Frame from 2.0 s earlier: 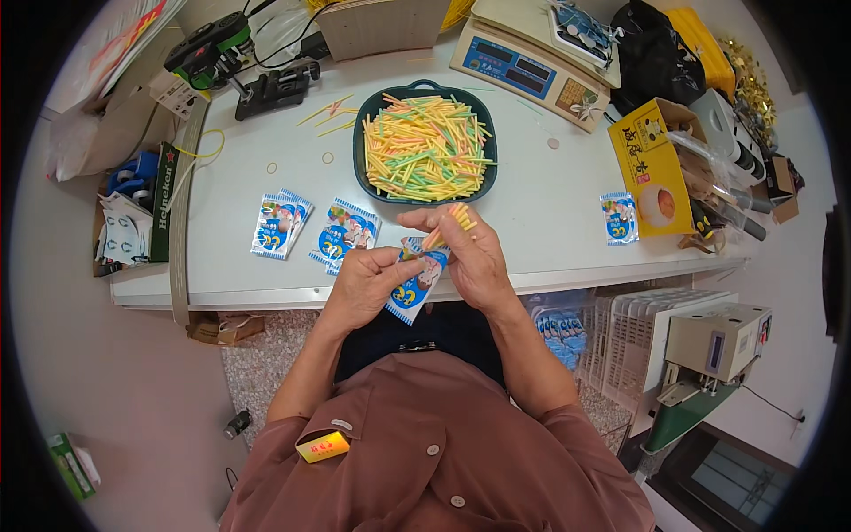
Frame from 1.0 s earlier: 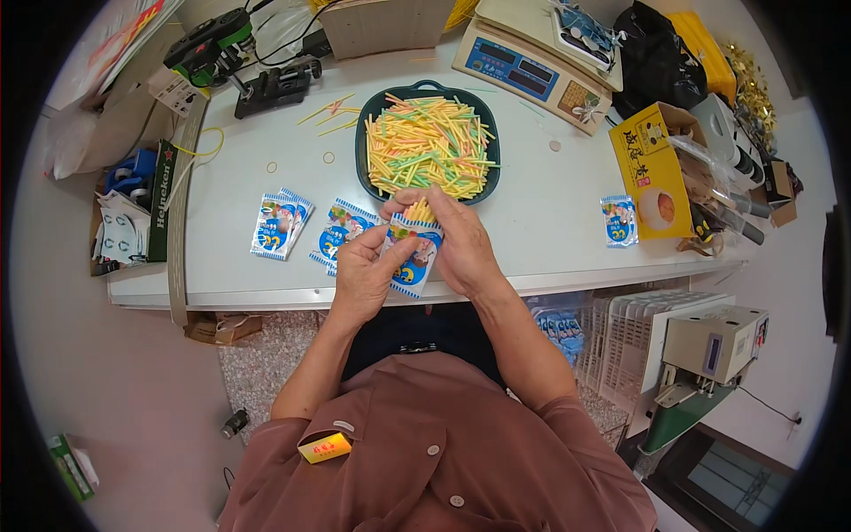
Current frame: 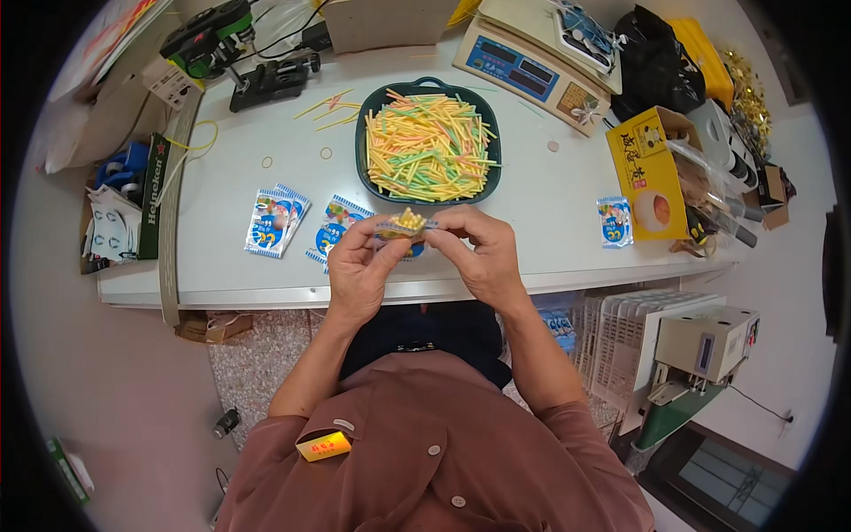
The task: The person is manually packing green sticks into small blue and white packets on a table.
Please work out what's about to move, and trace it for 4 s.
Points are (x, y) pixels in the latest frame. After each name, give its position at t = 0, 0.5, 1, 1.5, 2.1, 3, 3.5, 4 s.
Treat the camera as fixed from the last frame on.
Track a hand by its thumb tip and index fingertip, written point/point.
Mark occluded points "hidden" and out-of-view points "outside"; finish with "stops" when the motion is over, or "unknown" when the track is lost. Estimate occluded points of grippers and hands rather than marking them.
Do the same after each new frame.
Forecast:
blue and white packet: (404, 237) (453, 250) (617, 222) stops
bunch of colored sticks: (408, 221) (444, 243) hidden hidden hidden hidden hidden hidden
blue and white packet: (339, 225) (339, 225) (339, 225) (348, 236) (313, 214) (293, 205) (262, 166) (427, 86)
bunch of colored sticks: hidden hidden hidden hidden hidden hidden (460, 90) (440, 149)
left hand: (403, 244)/(399, 217) (438, 264)/(438, 246) (326, 245)/(300, 231) (332, 245)/(318, 243) (318, 236)/(314, 239) (303, 224)/(303, 230) (276, 178)/(291, 176) (417, 97)/(425, 103)
right hand: (431, 238)/(430, 228) (455, 260)/(456, 235) (610, 222)/(618, 225) (493, 130)/(498, 119) (463, 136)/(472, 114) (456, 129)/(460, 119) (452, 80)/(454, 88) (435, 114)/(412, 114)

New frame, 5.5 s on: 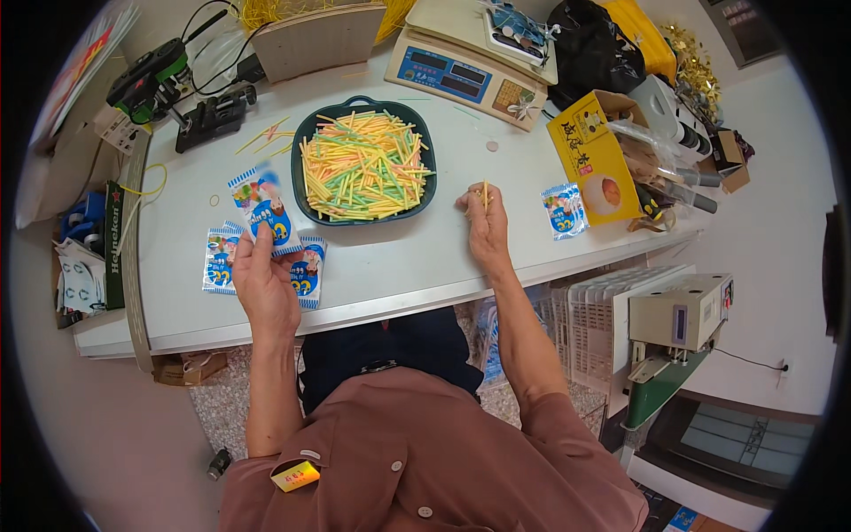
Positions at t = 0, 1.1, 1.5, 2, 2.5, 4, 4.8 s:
blue and white packet: (265, 209) (296, 218) (298, 232) (302, 244) (353, 274) (363, 283) (377, 300)
bunch of colored sticks: (484, 196) (459, 237) (455, 222) (454, 220) (443, 225) (407, 234) (398, 250)
left hand: (259, 227)/(268, 218) (291, 235)/(300, 228) (299, 244)/(304, 232) (304, 244)/(307, 234) (346, 279)/(354, 278) (352, 287)/(354, 283) (367, 293)/(373, 293)
right hand: (472, 197)/(470, 192) (447, 228)/(448, 223) (444, 219)/(443, 213) (443, 219)/(442, 213) (459, 203)/(453, 192) (427, 212)/(417, 199) (412, 231)/(399, 220)

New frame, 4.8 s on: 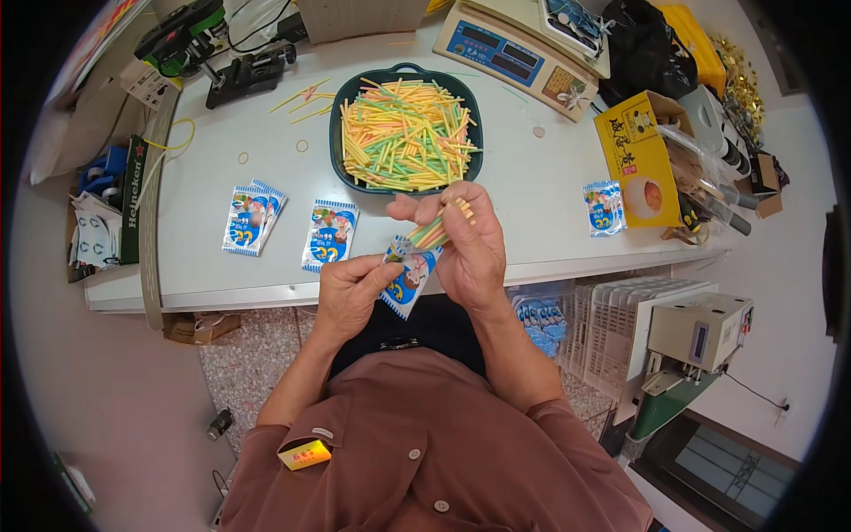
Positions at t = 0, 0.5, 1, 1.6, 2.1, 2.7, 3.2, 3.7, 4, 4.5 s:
blue and white packet: (407, 277) (407, 265) (403, 243) (605, 212) (591, 205) stops
bunch of colored sticks: (439, 226) (411, 227) (399, 239) hidden hidden hidden hidden hidden hidden hidden
blue and white packet: (330, 235) (330, 235) (330, 235) (330, 235) (334, 236) (310, 229) (298, 224) (277, 80) (442, 76) (267, 148)
bunch of colored sticks: hidden hidden hidden hidden hidden hidden (402, 143) (426, 102) (407, 152) (540, 168)
left hand: (397, 268)/(403, 268) (407, 264)/(405, 243) (400, 260)/(388, 233) (323, 238)/(291, 223) (315, 232)/(306, 239) (304, 233)/(297, 230) (294, 232)/(288, 226) (260, 82)/(293, 63) (429, 55)/(441, 81) (243, 152)/(263, 138)
right hand: (456, 208)/(443, 195) (418, 215)/(405, 203) (429, 253)/(425, 246) (601, 211)/(602, 212) (568, 171)/(572, 165) (415, 148)/(386, 134) (417, 145)/(401, 128) (419, 90)/(409, 108) (399, 109)/(378, 137) (534, 153)/(514, 161)

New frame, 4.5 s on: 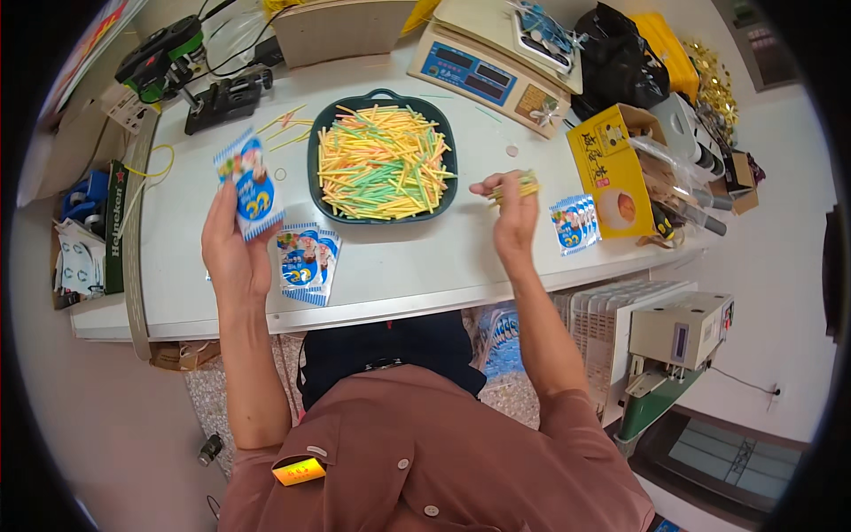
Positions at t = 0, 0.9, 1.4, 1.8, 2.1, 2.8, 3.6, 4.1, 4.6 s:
blue and white packet: (249, 185) (310, 263) (351, 289) (360, 300) (358, 299) (358, 293) (354, 284) stops
bunch of colored sticks: (513, 189) (481, 215) (413, 217) (379, 237) (384, 243) (376, 243) (357, 242) stops
left hand: (224, 185)/(243, 170) (305, 247)/(311, 242) (341, 277)/(350, 280) (354, 289)/(363, 285) (352, 285)/(361, 284) (346, 277)/(353, 270) (350, 271)/(354, 257) stops
right hand: (507, 175)/(487, 184) (503, 191)/(494, 190) (441, 186)/(424, 175) (409, 202)/(384, 194) (404, 212)/(386, 209) (410, 208)/(375, 222) (365, 212)/(334, 219) (391, 201)/(356, 206) (371, 218)/(340, 219)

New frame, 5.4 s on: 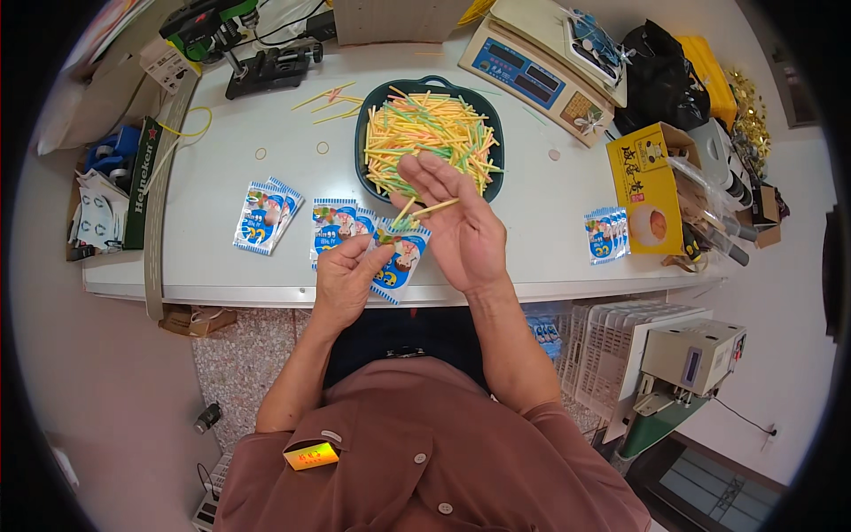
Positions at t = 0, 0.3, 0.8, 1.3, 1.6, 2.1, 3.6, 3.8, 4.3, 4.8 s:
blue and white packet: (396, 259) (400, 261) (392, 244) (407, 255) (413, 256) (426, 261) (592, 238) stops
bunch of colored sticks: (406, 219) (405, 225) (396, 234) (404, 250) (408, 252) (421, 258) hidden hidden hidden hidden
blue and white packet: (332, 226) (332, 226) (332, 226) (332, 226) (332, 226) (332, 226) (332, 233) (331, 230) (300, 220) (287, 145)
left hand: (387, 250)/(394, 239) (392, 253)/(397, 239) (385, 253)/(385, 232) (397, 262)/(397, 238) (397, 263)/(402, 244) (405, 264)/(411, 246) (325, 233)/(314, 233) (322, 229)/(316, 230) (302, 231)/(298, 227) (287, 152)/(296, 148)
right hand: (471, 175)/(423, 154) (418, 203)/(386, 184) (409, 264)/(404, 232) (426, 262)/(420, 246) (425, 266)/(422, 248) (440, 267)/(430, 251) (472, 191)/(465, 173) (461, 195)/(446, 178) (456, 182)/(454, 168) (456, 143)/(451, 125)

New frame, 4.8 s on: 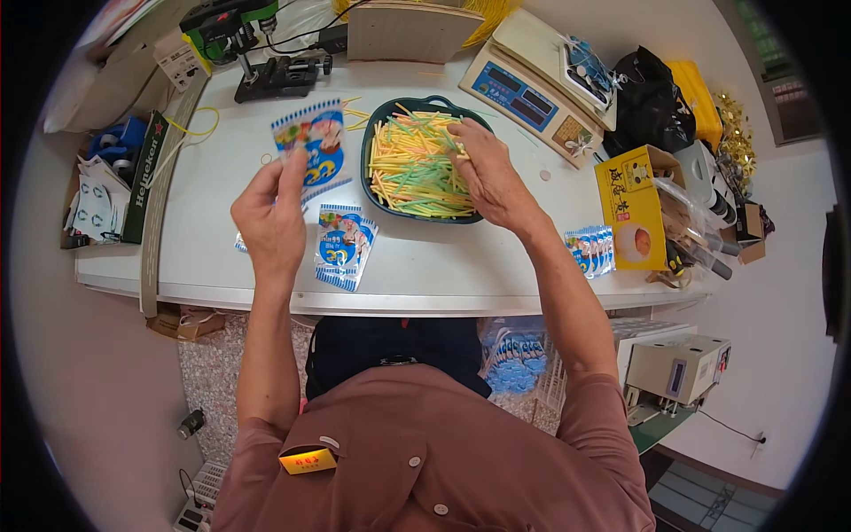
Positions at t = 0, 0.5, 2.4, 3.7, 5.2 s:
blue and white packet: (312, 149) (372, 77) (392, 265) (406, 285) (347, 260)
bunch of colored sticks: (459, 149) (451, 160) (499, 238) (441, 251) hidden
left hand: (298, 158)/(306, 156) (349, 83)/(367, 87) (374, 259)/(381, 264) (393, 275)/(402, 275) (351, 258)/(340, 242)
right hand: (454, 160)/(450, 143) (450, 139)/(432, 149) (515, 227)/(498, 219) (451, 246)/(436, 236) (422, 192)/(415, 181)

